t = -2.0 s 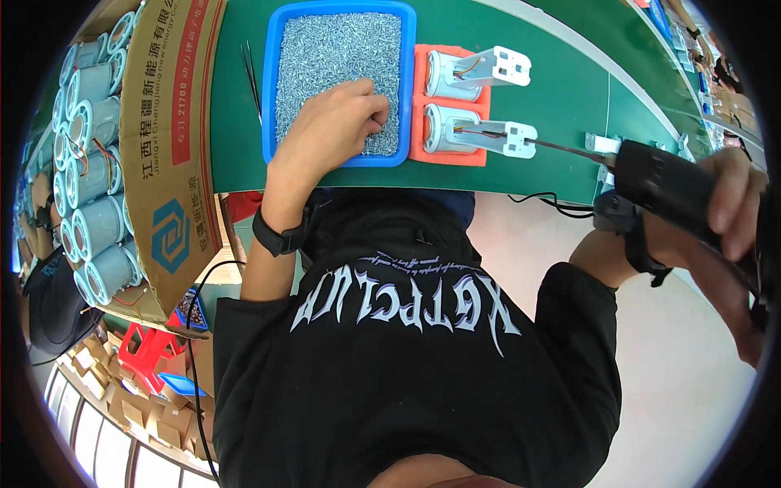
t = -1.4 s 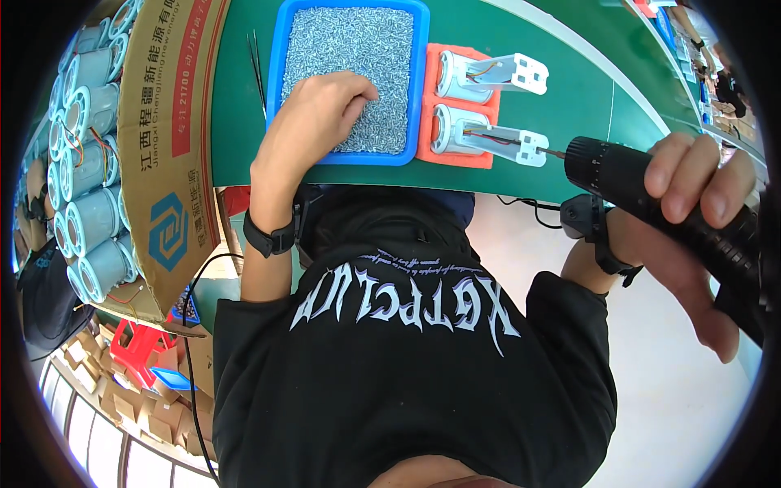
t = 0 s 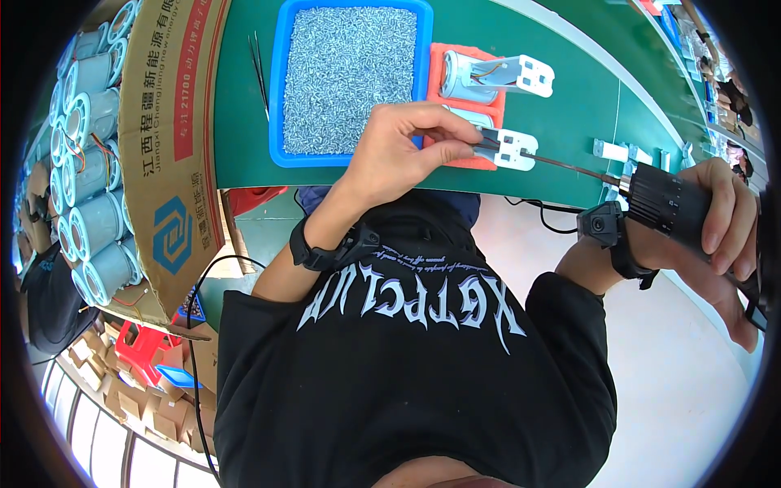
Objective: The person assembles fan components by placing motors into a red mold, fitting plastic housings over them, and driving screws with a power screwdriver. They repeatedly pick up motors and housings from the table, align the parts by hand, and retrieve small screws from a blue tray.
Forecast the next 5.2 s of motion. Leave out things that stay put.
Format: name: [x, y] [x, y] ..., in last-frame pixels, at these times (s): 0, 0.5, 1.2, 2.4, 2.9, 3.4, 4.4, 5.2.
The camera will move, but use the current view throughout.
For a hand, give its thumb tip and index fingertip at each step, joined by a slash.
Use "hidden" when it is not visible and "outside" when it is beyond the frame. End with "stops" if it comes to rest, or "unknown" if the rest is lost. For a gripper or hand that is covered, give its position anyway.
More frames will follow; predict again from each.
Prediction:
black power screwdriver: [687, 212] [687, 210] [687, 211] [659, 230] [649, 222] [646, 205] [639, 196] [674, 210]
left hand: [463, 152]/[472, 139] [464, 151]/[471, 140] [460, 144]/[469, 132] [366, 134]/[371, 119] [392, 122]/[392, 114] [457, 135]/[464, 126] [455, 139]/[463, 131] [461, 146]/[468, 139]

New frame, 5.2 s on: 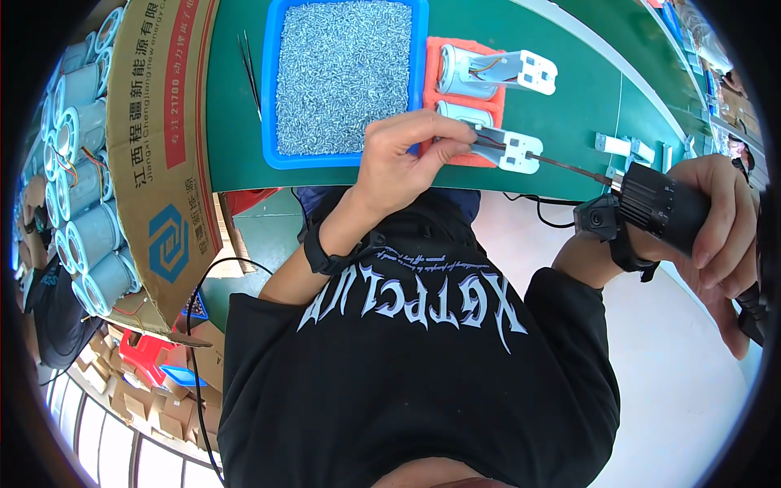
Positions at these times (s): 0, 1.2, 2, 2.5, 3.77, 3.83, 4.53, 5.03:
black power screwdriver: [681, 216] [654, 205] [678, 227] [652, 223] [675, 235] [673, 236] [710, 265] [726, 281]
red mold: [464, 102] [464, 102] [464, 102] [464, 102] [488, 132] stops
light blue fan housing with motor: [492, 143] [492, 143] [492, 143] [492, 143] [513, 169] [513, 167] [504, 162] [512, 165]
light blue fan housing with motor: [494, 71] [494, 71] [494, 71] [494, 71] [528, 118] stops
left hand: [461, 144]/[468, 136] [441, 116]/[449, 107] [460, 141]/[465, 133] [381, 129]/[385, 124] [473, 157]/[491, 155] [473, 158]/[491, 154] [454, 159]/[473, 153] [451, 184]/[481, 160]

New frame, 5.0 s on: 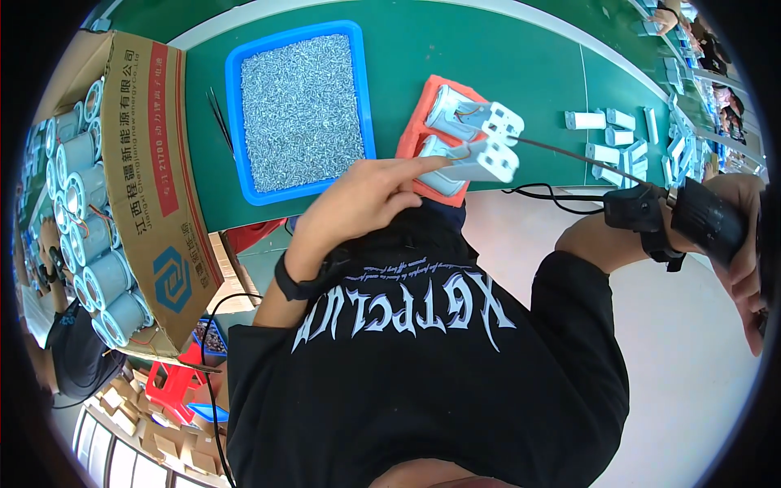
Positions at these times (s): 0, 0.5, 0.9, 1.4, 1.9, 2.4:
black power screwdriver: [722, 229] [724, 223] [670, 138] [673, 160] [680, 159] [683, 163]
light blue fan housing with motor: [465, 163] [467, 165] [467, 186] [478, 182] stops
left hand: [416, 194]/[439, 166] [431, 201]/[447, 161] [433, 199]/[450, 178] [424, 149]/[425, 134] [466, 129]/[464, 116] [466, 123]/[470, 114]

